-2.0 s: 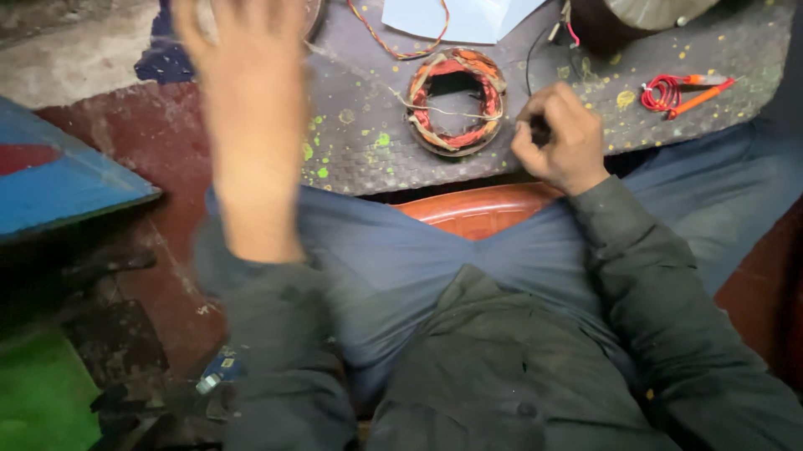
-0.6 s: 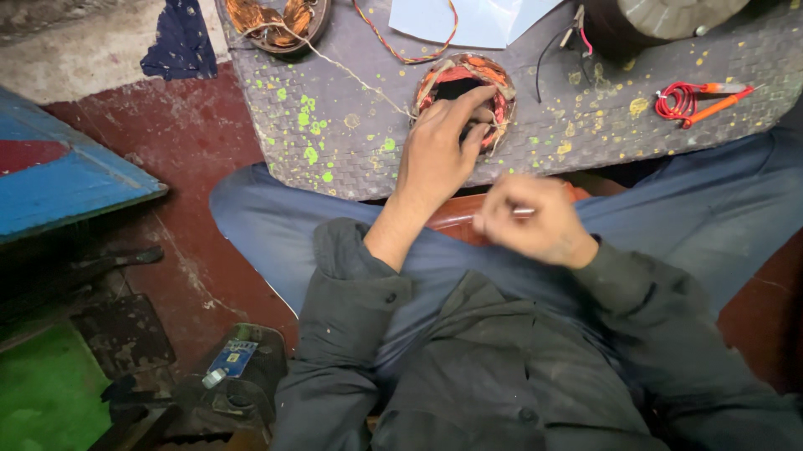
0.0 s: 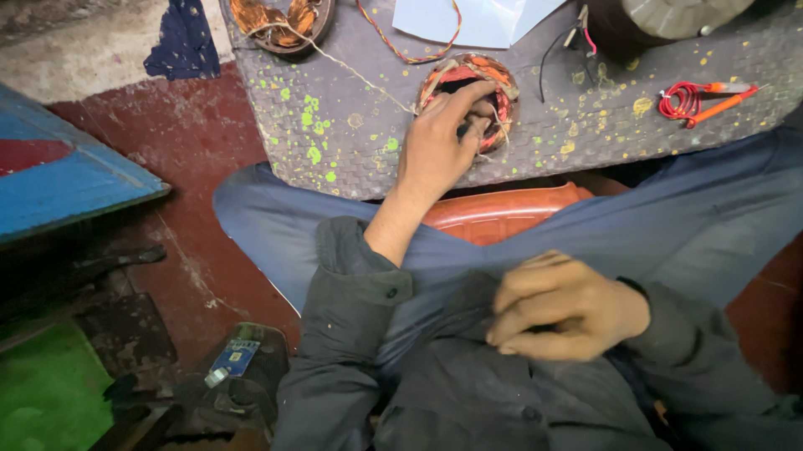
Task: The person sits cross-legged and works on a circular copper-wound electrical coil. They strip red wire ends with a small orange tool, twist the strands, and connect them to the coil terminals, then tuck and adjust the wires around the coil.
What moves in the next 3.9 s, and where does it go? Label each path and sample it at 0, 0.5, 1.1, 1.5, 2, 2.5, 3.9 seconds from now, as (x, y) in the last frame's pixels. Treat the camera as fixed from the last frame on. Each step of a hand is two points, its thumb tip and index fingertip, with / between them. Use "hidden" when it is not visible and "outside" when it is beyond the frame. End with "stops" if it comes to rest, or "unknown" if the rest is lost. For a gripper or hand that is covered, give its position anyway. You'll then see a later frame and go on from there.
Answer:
left hand: (481, 122)/(490, 85) (491, 152)/(484, 140) (499, 130)/(520, 90) (496, 135)/(523, 101) (468, 101)/(477, 73) (478, 116)/(484, 85) (493, 120)/(496, 76)
right hand: (513, 321)/(520, 316) (508, 132)/(510, 124) (514, 134)/(519, 125) (526, 139)/(536, 132) (534, 123)/(540, 117) (528, 125)/(526, 109) (513, 127)/(526, 124)

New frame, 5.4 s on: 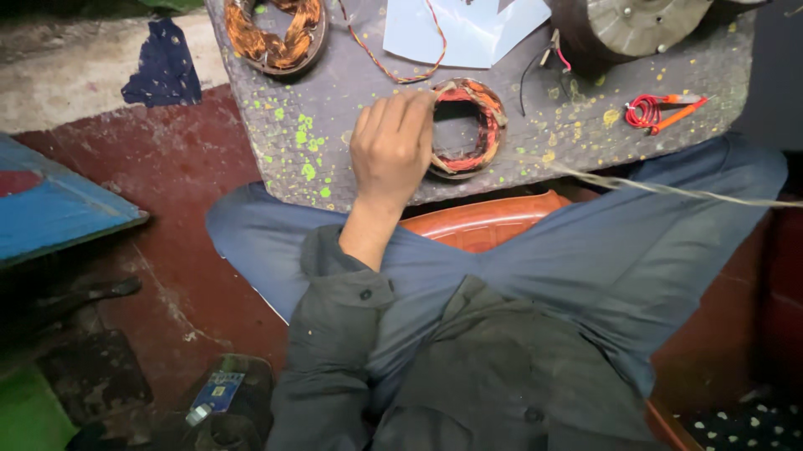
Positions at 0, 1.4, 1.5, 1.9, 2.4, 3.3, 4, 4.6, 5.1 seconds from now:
stator coil with red-orange windings and twine lacing: (459, 128) (480, 126) (493, 135) (478, 146) (474, 145) (479, 135) (493, 115) (487, 120) (485, 124)
left hand: (427, 109)/(428, 94) (475, 181)/(456, 146) (468, 177)/(459, 143) (401, 136)/(435, 116) (403, 125)/(453, 130) (409, 122)/(433, 98) (470, 129)/(437, 78) (465, 154)/(437, 84) (463, 155)/(437, 87)
right hand: (720, 172)/(719, 172) (543, 101)/(537, 92) (541, 102)/(532, 86) (548, 127)/(515, 112) (539, 145)/(531, 122) (535, 116)/(518, 102) (542, 106)/(529, 99) (535, 108)/(529, 99) (534, 113)/(524, 98)

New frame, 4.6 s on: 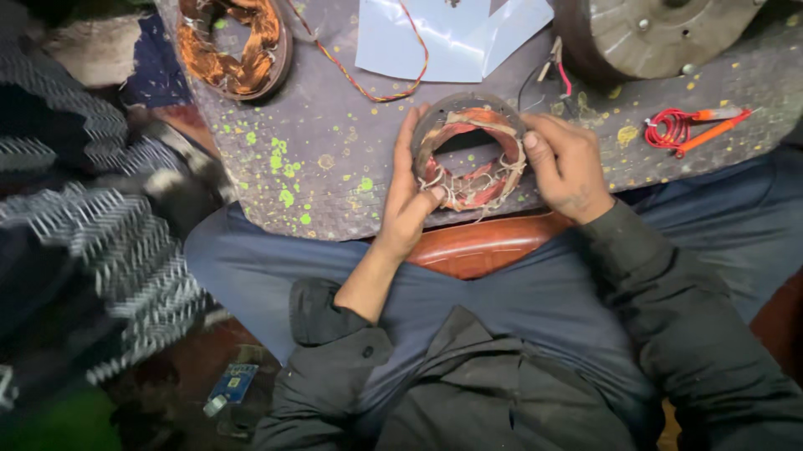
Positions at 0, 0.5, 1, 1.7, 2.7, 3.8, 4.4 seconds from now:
orange two-probe tester with coiled red lead: (683, 129) (683, 129) (683, 129) (683, 129) (683, 129) (683, 129) (687, 152)
left hand: (444, 191)/(413, 110) (446, 187)/(414, 112) (448, 207)/(419, 117) (444, 207)/(418, 113) (482, 216)/(409, 112) (415, 191)/(376, 149) (463, 199)/(460, 173)
right hand: (528, 134)/(524, 120) (524, 144)/(514, 125) (531, 138)/(523, 115) (529, 137)/(519, 115) (527, 129)/(519, 104) (691, 157)/(695, 134) (715, 123)/(758, 93)

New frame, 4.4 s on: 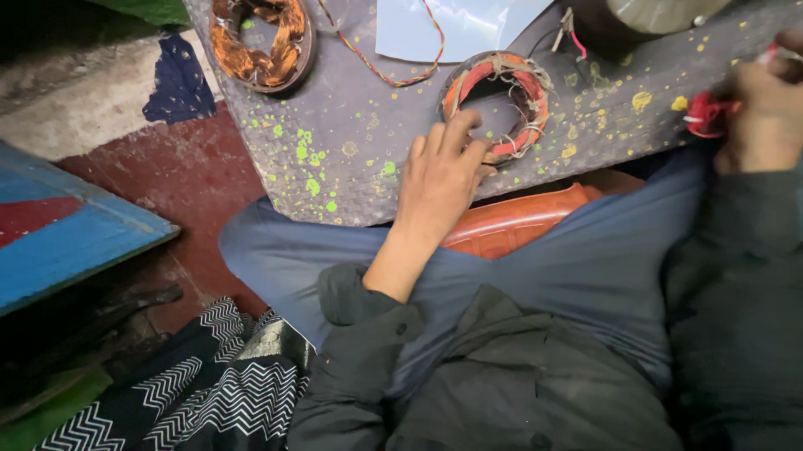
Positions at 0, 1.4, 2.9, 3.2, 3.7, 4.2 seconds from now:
orange two-probe tester with coiled red lead: (709, 115) (529, 218) (520, 166) (508, 155) (507, 142) (514, 193)
left hand: (491, 173)/(488, 146) (527, 186)/(529, 167) (366, 140)/(378, 124) (343, 123)/(351, 110) (329, 128)/(345, 118) (363, 135)/(379, 123)
right hand: (737, 83)/(779, 49) (537, 198)/(539, 180) (689, 136)/(689, 117) (661, 142)/(657, 124) (666, 143)/(664, 127) (585, 176)/(596, 152)

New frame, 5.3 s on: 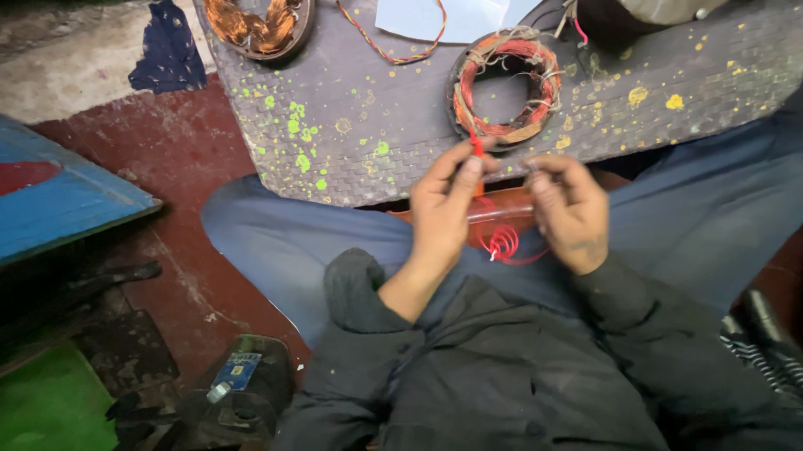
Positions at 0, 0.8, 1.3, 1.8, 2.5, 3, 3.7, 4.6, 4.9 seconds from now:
orange two-probe tester with coiled red lead: (501, 243) (496, 232) (502, 209) (530, 202) (478, 195) (479, 192) (475, 189) (479, 198) (477, 206)
left hand: (474, 165)/(483, 144) (496, 198)/(505, 180) (447, 165)/(455, 139) (526, 166)/(523, 148) (428, 144)/(432, 132) (428, 142)/(434, 130) (431, 139)/(437, 129) stops
right hand: (541, 181)/(532, 164) (531, 187)/(530, 174) (591, 146)/(596, 143) (584, 144)/(589, 133) (528, 160)/(537, 153) (504, 149)/(514, 137) (501, 172)/(478, 144) (503, 165)/(518, 152) (503, 168)/(515, 171)

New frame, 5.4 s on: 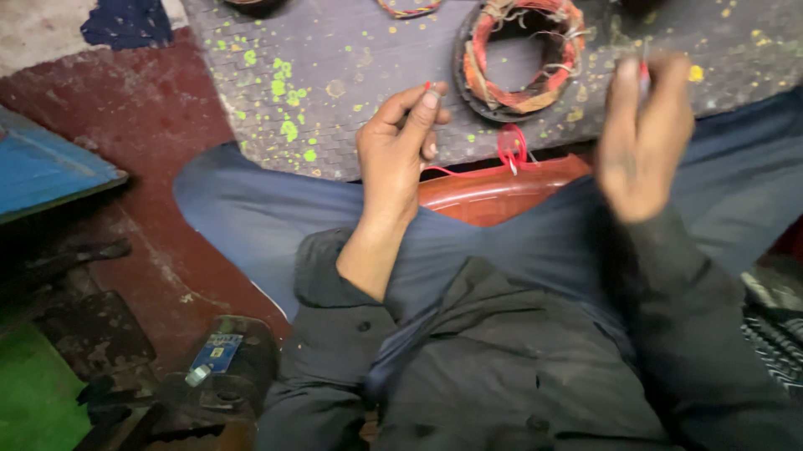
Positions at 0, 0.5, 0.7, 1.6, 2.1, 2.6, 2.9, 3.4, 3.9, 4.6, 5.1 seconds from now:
orange two-probe tester with coiled red lead: (512, 149) (509, 149) (512, 155) (537, 175) (523, 171) (527, 171) (525, 176) (519, 187) stops
left hand: (431, 100)/(439, 89) (434, 100)/(441, 89) (433, 101)/(441, 88) (438, 112)/(456, 95) (439, 115)/(455, 99) (441, 116)/(457, 98) (437, 113)/(457, 97) (433, 110)/(458, 107) (427, 110)/(452, 101) (418, 128)/(434, 97) (426, 132)/(439, 105)
right hand: (632, 78)/(631, 78) (587, 77)/(601, 86) (611, 93)/(615, 101) (716, 137)/(697, 139) (655, 122)/(642, 114) (657, 121)/(643, 128) (658, 118)/(646, 134) (653, 122)/(644, 136) stops

